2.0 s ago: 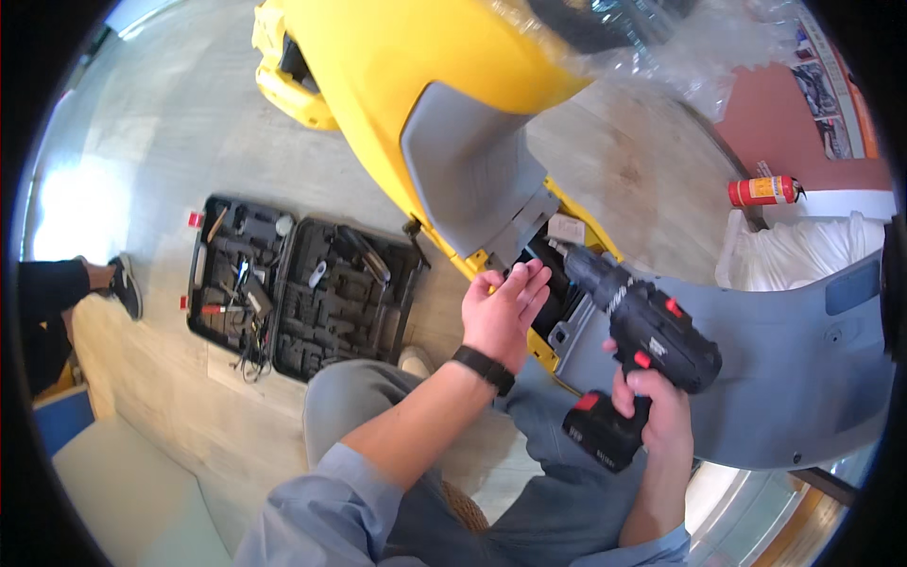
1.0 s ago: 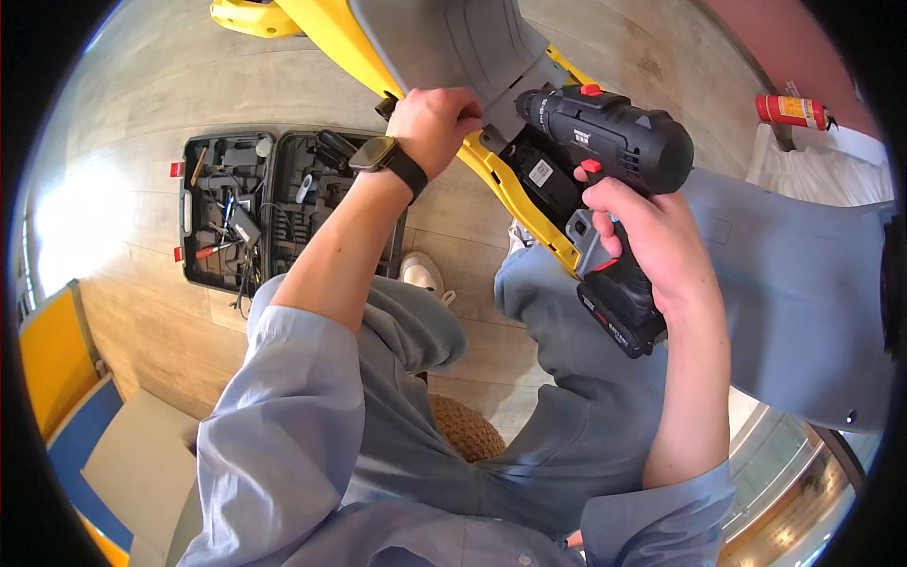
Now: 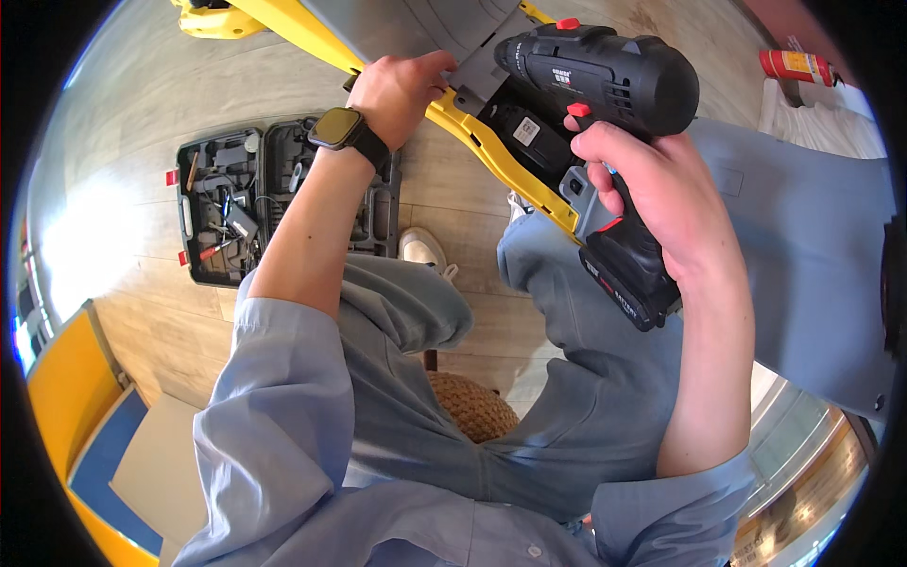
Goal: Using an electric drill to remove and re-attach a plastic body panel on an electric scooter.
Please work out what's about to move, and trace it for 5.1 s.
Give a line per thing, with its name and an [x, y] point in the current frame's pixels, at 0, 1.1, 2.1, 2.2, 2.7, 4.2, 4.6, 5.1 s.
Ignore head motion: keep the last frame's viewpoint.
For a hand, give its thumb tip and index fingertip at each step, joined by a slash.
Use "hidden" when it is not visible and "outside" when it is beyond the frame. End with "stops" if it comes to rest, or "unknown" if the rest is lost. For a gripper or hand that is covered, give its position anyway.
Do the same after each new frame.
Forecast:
black cordless drill: [607, 102] [558, 110] [531, 96] [530, 95] [529, 95] [519, 88] stops
left hand: [433, 86]/[448, 67] [469, 209]/[465, 157] [463, 165]/[461, 144] [464, 164]/[461, 143] [465, 162]/[461, 143] [465, 174]/[465, 146] [461, 176]/[459, 155] [463, 176]/[459, 154]
right hand: [586, 145]/[584, 153] [541, 145]/[544, 160] [524, 129]/[521, 130] [522, 131]/[519, 134] [521, 131]/[523, 141] [513, 129]/[517, 141] stops

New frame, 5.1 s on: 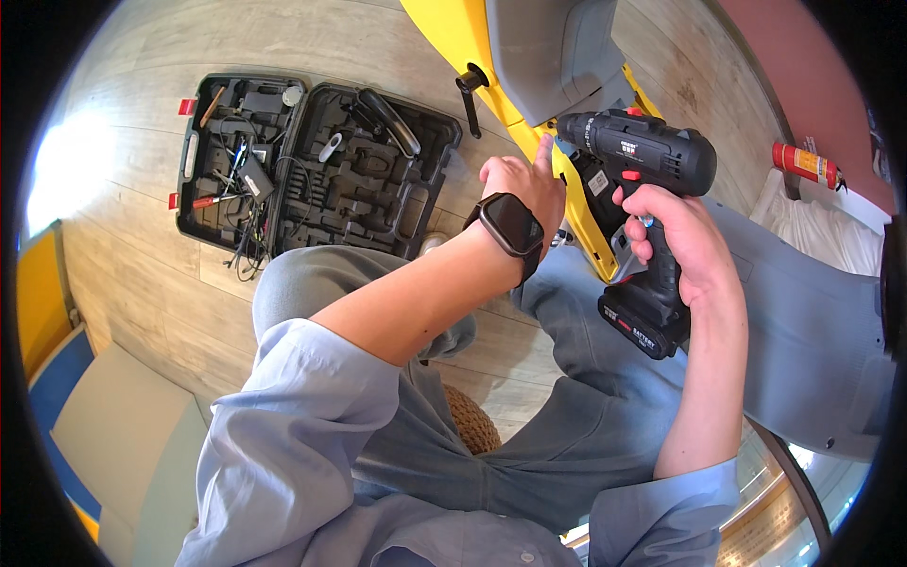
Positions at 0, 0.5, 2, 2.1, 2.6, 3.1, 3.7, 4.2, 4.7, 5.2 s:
black cordless drill: [643, 163] [644, 162] [696, 169] [714, 159] [740, 182] [734, 178] [734, 181] [740, 186] stops
left hand: [535, 204]/[533, 182] [538, 202]/[534, 182] [548, 209]/[544, 186] [573, 198]/[550, 173] [564, 149]/[544, 152] [557, 147]/[545, 153] [538, 121]/[537, 119] [536, 115]/[533, 114] [536, 113]/[537, 105] [538, 116]/[542, 107]
right hand: [629, 195]/[622, 198] [630, 195]/[621, 198] [678, 198]/[660, 192] [693, 190]/[671, 182] [723, 207]/[698, 192] [715, 207]/[694, 192] [711, 208]/[693, 195] [716, 214]/[698, 201] [714, 221]/[697, 205] [711, 220]/[694, 207]

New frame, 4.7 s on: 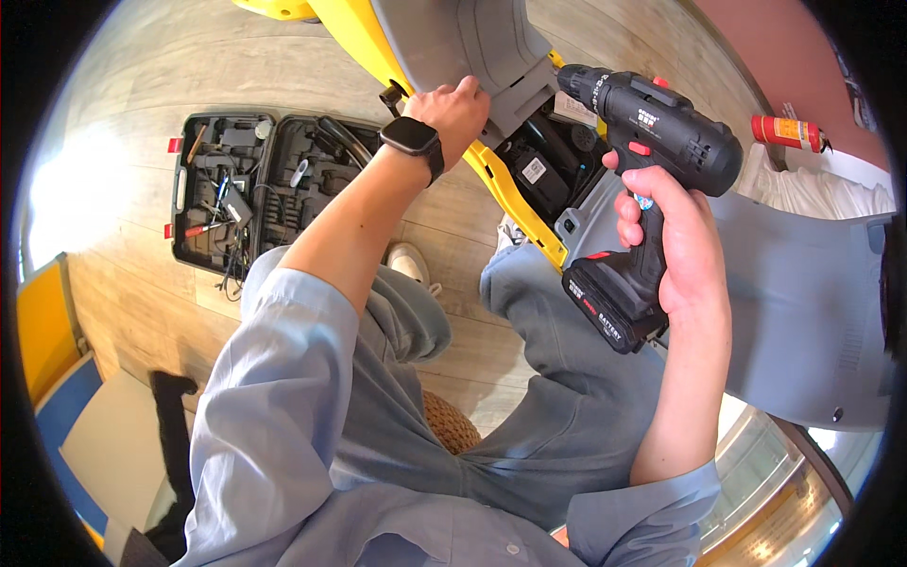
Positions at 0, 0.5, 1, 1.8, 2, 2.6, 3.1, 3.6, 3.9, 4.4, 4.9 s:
black cordless drill: [655, 136] [653, 137] [661, 133] [731, 170] [714, 178] [696, 175] [688, 176] [684, 178] [683, 179] [707, 148] [663, 153]
small dark screw: hidden hidden hidden hidden hidden hidden hidden hidden hidden [297, 153] [458, 109]
left hand: [467, 114]/[468, 107] [469, 117]/[471, 108] [467, 121]/[469, 116] [311, 249]/[306, 244] [353, 294]/[346, 289] [361, 295]/[354, 289] [366, 285]/[363, 283] [369, 288]/[367, 286] [364, 287]/[357, 282] [272, 165]/[292, 123] [446, 103]/[454, 106]
right hand: [631, 174]/[616, 165] [627, 174]/[612, 167] [633, 169]/[619, 161] [707, 204]/[673, 181] [705, 224]/[678, 201] [692, 230]/[672, 208] [682, 221]/[655, 205] [677, 225]/[651, 206] [670, 224]/[640, 205] [672, 182]/[637, 157] [637, 192]/[614, 174]

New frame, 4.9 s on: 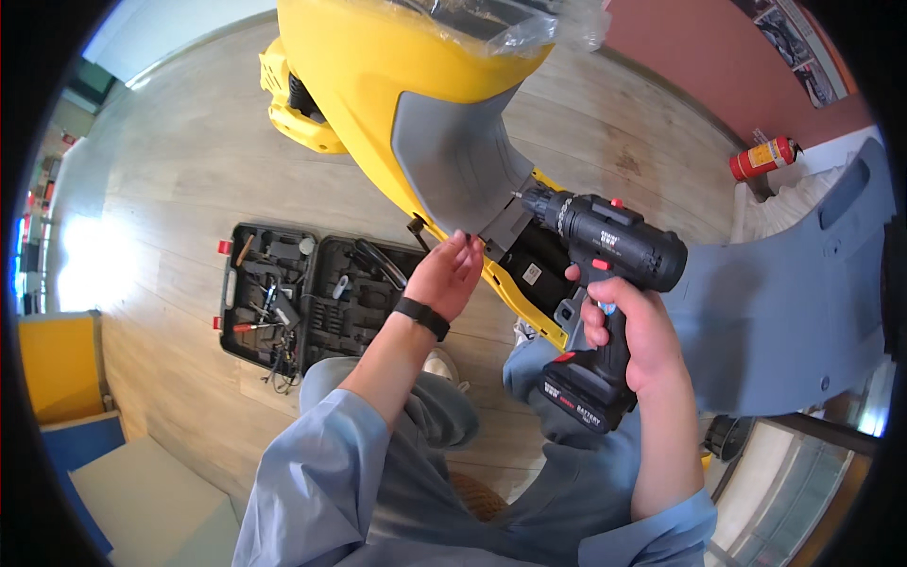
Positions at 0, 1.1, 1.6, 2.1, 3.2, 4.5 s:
black cordless drill: [612, 252] [571, 262] [576, 262] [560, 261] [542, 249] [546, 249]
small dark screw: [469, 237] [483, 249] [481, 245] [478, 245] [482, 244] [488, 245]
left hand: [459, 233]/[466, 234] [479, 252]/[478, 244] [476, 251]/[473, 240] [481, 253]/[470, 240] [487, 254]/[474, 239] [489, 254]/[478, 240]
right hand: [594, 288]/[580, 276] [559, 296]/[555, 291] [561, 296]/[558, 291] [547, 296]/[546, 291] [535, 281]/[534, 284] [541, 281]/[538, 282]

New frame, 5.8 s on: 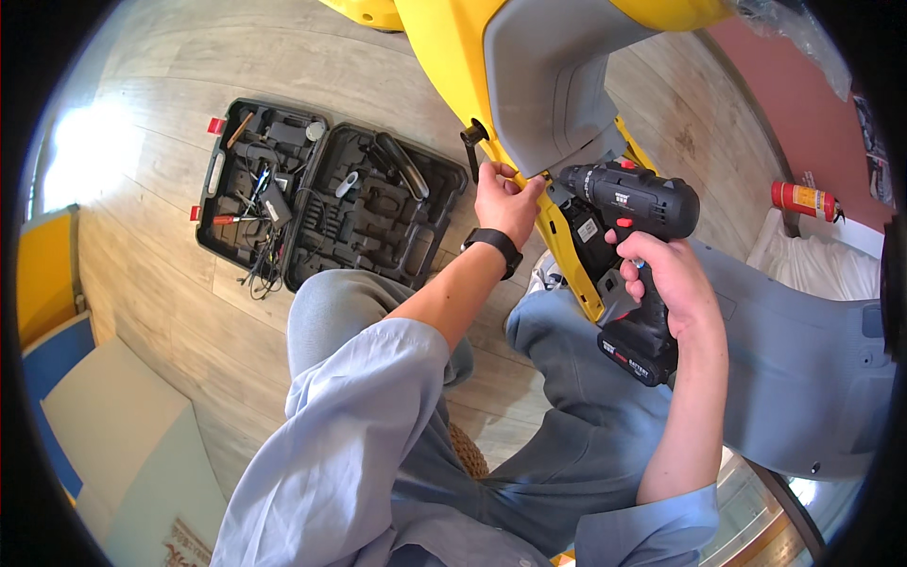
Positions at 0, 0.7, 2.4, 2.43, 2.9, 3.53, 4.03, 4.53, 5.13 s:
left hand: [542, 180]/[513, 177] [543, 181]/[515, 177] [527, 177]/[524, 178] [526, 175]/[524, 176] [517, 171]/[518, 180] [519, 171]/[519, 179] [529, 168]/[528, 174] [551, 182]/[512, 178] [553, 182]/[508, 179]

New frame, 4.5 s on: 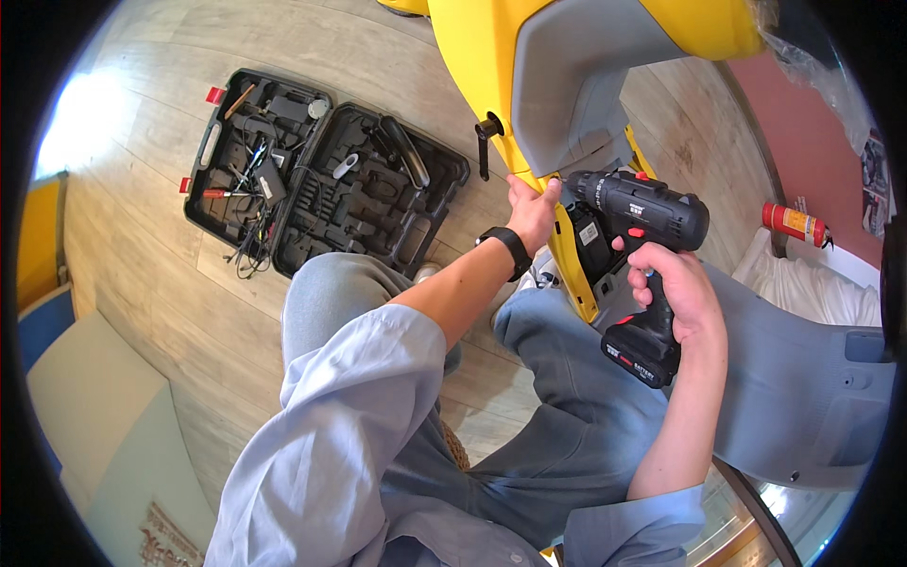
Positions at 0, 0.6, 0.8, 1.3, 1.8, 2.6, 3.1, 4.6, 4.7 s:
black cordless drill: [645, 220] [641, 218] [636, 216] [648, 197] [635, 202] [634, 183] [640, 178] stops
left hand: [556, 181]/[515, 173] [558, 182]/[511, 174] [557, 181]/[509, 173] [561, 184]/[512, 173] [563, 184]/[513, 172] [561, 202]/[524, 174] [561, 203]/[541, 175] stops
right hand: [636, 253]/[623, 249] [634, 255]/[621, 245] [636, 257]/[623, 243] [659, 219]/[654, 207] [655, 231]/[658, 196] [649, 216]/[646, 197] [657, 216]/[659, 208] [659, 216]/[651, 181] [659, 209]/[652, 184]

